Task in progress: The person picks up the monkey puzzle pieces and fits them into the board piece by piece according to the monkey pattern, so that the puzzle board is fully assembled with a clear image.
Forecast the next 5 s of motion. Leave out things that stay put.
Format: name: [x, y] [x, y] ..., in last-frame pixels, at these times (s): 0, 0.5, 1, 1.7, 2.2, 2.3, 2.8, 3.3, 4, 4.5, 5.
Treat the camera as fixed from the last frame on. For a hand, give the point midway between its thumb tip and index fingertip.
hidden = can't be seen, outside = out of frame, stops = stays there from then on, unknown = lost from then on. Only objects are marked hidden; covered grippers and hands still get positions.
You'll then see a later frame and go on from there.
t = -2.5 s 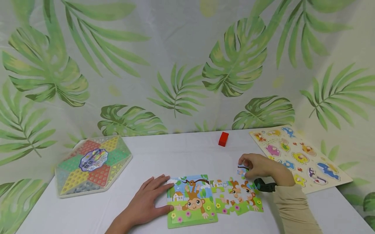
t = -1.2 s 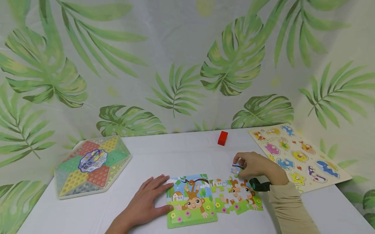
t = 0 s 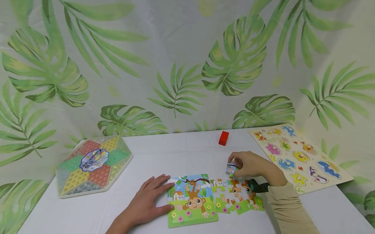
blue sky puzzle piece with branch: [231, 170] [237, 218] [237, 218] [237, 218] [237, 218] [237, 218] [236, 217] [236, 216] [231, 207] [214, 187] [205, 176]
right hand: [234, 168] [233, 166] [225, 170] [230, 203] [233, 215] [234, 216] [236, 219] [235, 217] [230, 201] [216, 182] [207, 173]

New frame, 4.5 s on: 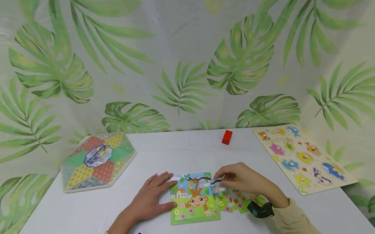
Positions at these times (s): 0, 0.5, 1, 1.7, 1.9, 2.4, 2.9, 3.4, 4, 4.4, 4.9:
blue sky puzzle piece with branch: [217, 186] [208, 175] [205, 177] [203, 180] stops
right hand: [219, 181] [210, 172] [207, 173] [204, 176] [203, 176] [202, 178] [204, 177] [204, 177] [202, 178] [203, 181] [210, 181]

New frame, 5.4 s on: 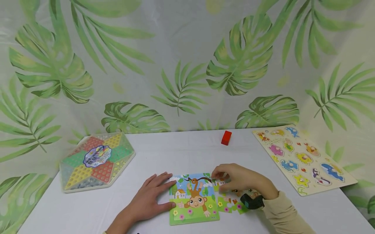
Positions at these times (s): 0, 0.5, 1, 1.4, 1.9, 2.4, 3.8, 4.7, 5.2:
puzzle piece with house and fence: [219, 185] [219, 185] [220, 184] [220, 184] [219, 179] [214, 179] [193, 181] [182, 194] [181, 196]
right hand: [217, 183] [222, 184] [222, 185] [222, 184] [219, 178] [216, 179] [194, 181] [183, 196] [181, 197]

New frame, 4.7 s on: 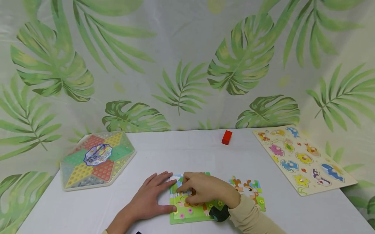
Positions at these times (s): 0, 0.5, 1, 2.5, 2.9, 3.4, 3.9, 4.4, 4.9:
right hand: [183, 195] [182, 196] [182, 197] [199, 181] [214, 177] [231, 176] [235, 183] stops

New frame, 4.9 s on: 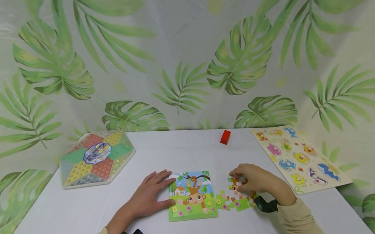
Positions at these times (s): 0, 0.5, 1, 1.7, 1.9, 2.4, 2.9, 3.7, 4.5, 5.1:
puzzle piece with monkey face: [235, 186] [235, 186] [235, 185] [234, 181] [233, 179] [229, 173] [224, 170] [209, 170] [201, 182] [196, 190]
right hand: [234, 182] [235, 183] [235, 183] [232, 180] [232, 177] [229, 171] [224, 169] [210, 167] [202, 178] [198, 187]

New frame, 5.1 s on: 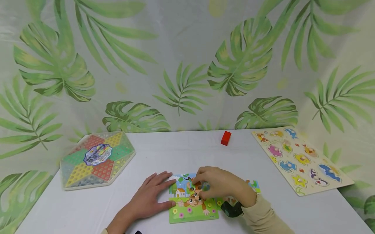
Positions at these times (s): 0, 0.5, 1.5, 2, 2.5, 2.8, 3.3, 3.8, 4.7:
right hand: [198, 189] [196, 193] [194, 194] [194, 195] [193, 195] [193, 197] [193, 197] [196, 190] [236, 175]

